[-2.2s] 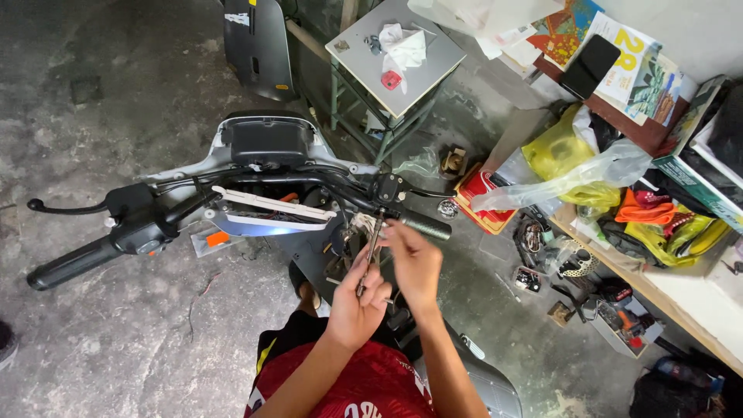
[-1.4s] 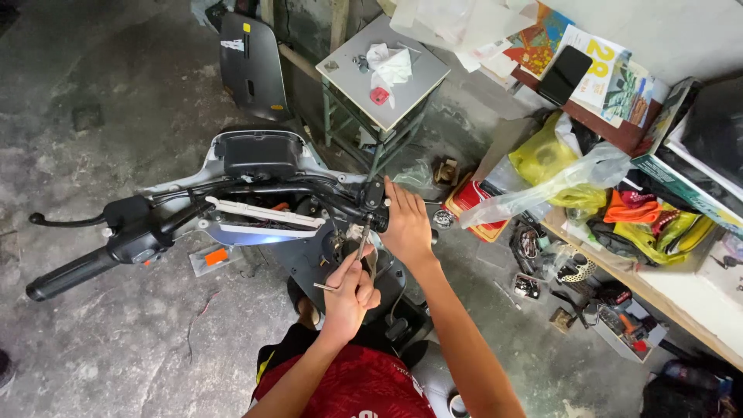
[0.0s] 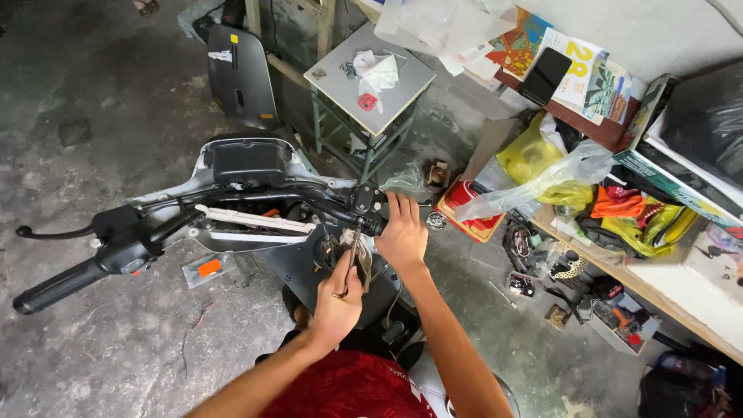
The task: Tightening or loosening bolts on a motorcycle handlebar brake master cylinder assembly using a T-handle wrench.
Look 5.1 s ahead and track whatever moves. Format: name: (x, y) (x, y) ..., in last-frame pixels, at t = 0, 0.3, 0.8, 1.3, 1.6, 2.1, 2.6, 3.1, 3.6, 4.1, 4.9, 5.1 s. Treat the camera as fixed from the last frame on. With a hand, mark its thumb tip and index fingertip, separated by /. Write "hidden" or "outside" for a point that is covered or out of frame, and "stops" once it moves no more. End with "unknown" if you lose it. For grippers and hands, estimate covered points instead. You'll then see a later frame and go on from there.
metal T-handle wrench: (351, 258) (353, 258) (350, 256) (340, 274) (336, 298) (312, 312) (312, 309) (315, 310) stops
left hand: (354, 267)/(360, 253) (356, 270)/(357, 252) (352, 271)/(355, 250) (341, 289)/(344, 268) (334, 315)/(338, 293) (312, 325)/(316, 303) stops
right hand: (379, 236)/(389, 192) (381, 235)/(390, 193) (381, 237)/(387, 192) (378, 239)/(386, 195) (386, 231)/(388, 189) (381, 242)/(389, 194) (391, 246)/(405, 221) (411, 239)/(410, 229) (424, 222)/(409, 231) (423, 216)/(408, 232) (422, 224)/(406, 241) (426, 224)/(406, 240)

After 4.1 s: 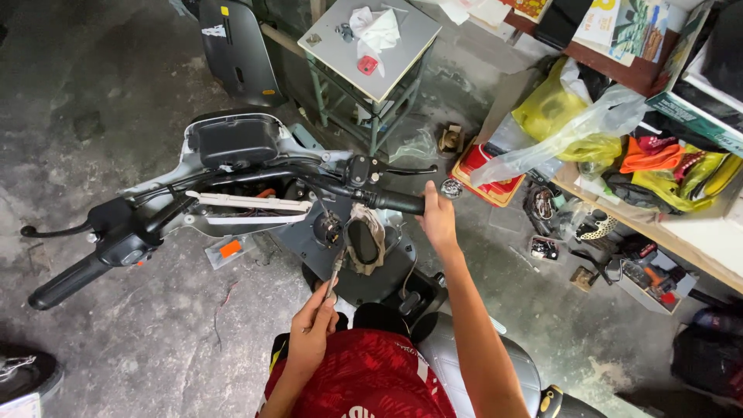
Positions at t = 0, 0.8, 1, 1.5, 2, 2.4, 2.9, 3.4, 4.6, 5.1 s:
right hand: (432, 185)/(418, 203) (432, 193)/(417, 212) (436, 193)/(417, 210) (430, 200)/(420, 217) (430, 203)/(419, 218) (446, 214)/(420, 217) (399, 202)/(398, 191) (395, 202)/(387, 195) (418, 193)/(406, 190) (410, 200)/(406, 193)

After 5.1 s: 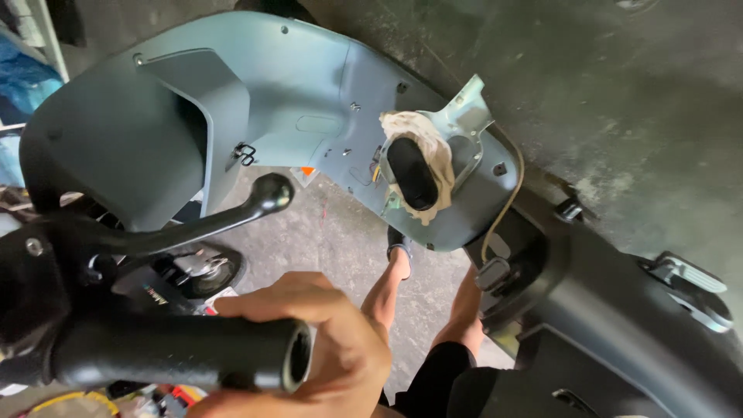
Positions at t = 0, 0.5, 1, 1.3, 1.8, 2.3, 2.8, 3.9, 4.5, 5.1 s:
right hand: (210, 385)/(259, 301) outside/(217, 350) outside (21, 398)/outside (3, 397)/outside (43, 373)/outside (79, 349)/outside outside/(82, 384) outside/(57, 397) (65, 410)/(113, 399)

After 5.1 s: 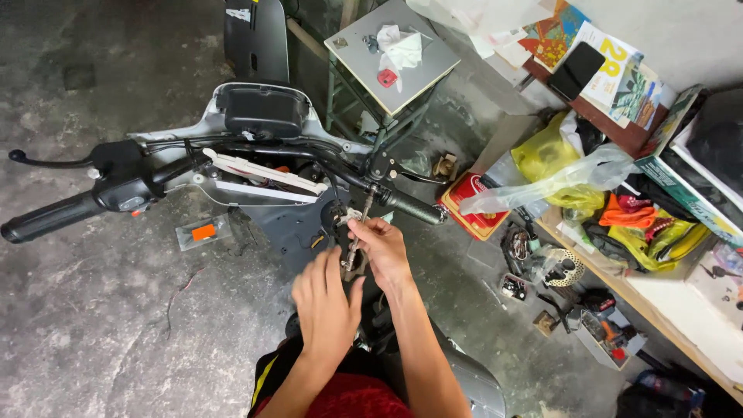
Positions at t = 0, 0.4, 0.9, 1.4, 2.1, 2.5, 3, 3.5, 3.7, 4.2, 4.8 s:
metal T-handle wrench: (359, 231) (361, 234) (360, 234) (354, 246) (353, 242) (354, 242) (355, 239) (357, 236) (358, 235) (348, 247) (391, 130)
left hand: (356, 280)/(338, 251) (348, 255)/(365, 257) (343, 252)/(361, 252) (339, 267)/(354, 267) (344, 255)/(360, 257) (345, 255)/(363, 259) (343, 247)/(361, 249) (338, 245)/(358, 241) (340, 246)/(361, 241) (331, 258)/(358, 245) (379, 190)/(382, 149)
right hand: (355, 222)/(355, 228) (436, 205)/(440, 206) (437, 212)/(430, 217) (441, 207)/(433, 222) (444, 210)/(434, 224) (444, 211)/(434, 224) (445, 216)/(420, 229) (399, 223)/(399, 223) (420, 207)/(438, 188) (413, 214)/(424, 195) (457, 204)/(433, 223)

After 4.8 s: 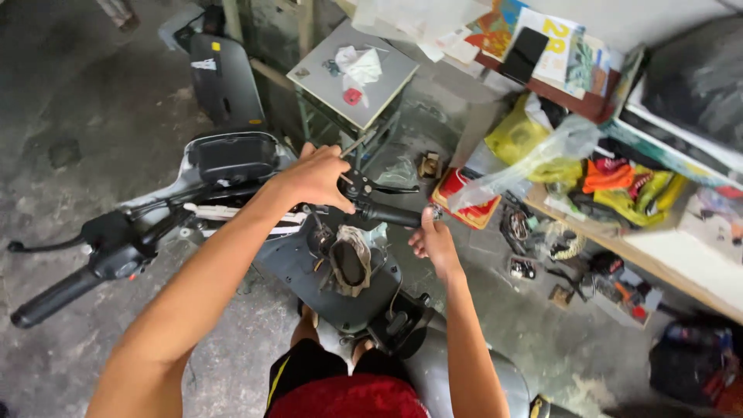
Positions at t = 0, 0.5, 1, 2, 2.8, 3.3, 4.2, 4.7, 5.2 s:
metal T-handle wrench: (346, 153) (343, 153) (345, 158) (343, 157) (342, 155) (306, 117) (339, 231) stops
left hand: (346, 214)/(343, 173) (346, 210)/(337, 177) (341, 213)/(336, 179) (340, 211)/(333, 179) (341, 208)/(336, 174) (298, 135)/(304, 105) (340, 263)/(336, 234) stops
right hand: (430, 209)/(411, 232) (421, 208)/(413, 231) (415, 212)/(407, 233) (415, 211)/(403, 232) (414, 211)/(403, 226) (415, 213)/(404, 227) (344, 394)/(335, 392) (347, 390)/(333, 391) (349, 390)/(334, 388)

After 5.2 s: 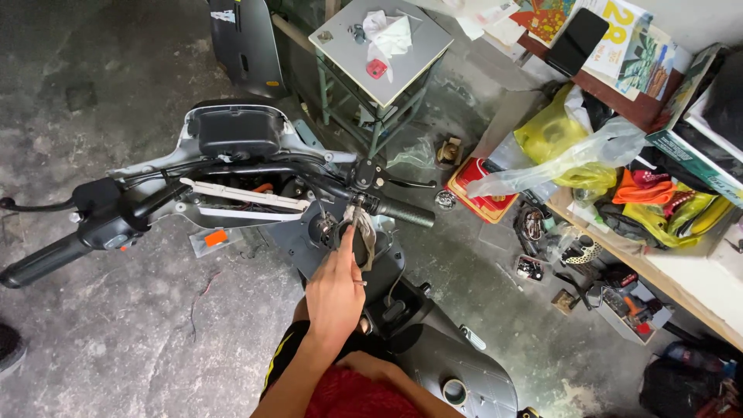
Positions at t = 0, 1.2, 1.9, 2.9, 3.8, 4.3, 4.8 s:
metal T-handle wrench: (353, 235) (351, 249) (346, 244) (349, 242) (365, 276) (415, 244) (488, 299)
left hand: (353, 264)/(349, 228) (345, 309)/(337, 286) (329, 287)/(342, 305) (348, 282)/(360, 306) (354, 222)/(348, 226) (349, 231)/(357, 229) (298, 322)/(305, 319)
right hand: (346, 375)/(332, 372) (356, 225)/(359, 228) (354, 238)/(342, 224) (353, 224)/(345, 223) (354, 256)/(355, 256) (390, 231)/(399, 236) (483, 271)/(469, 275)

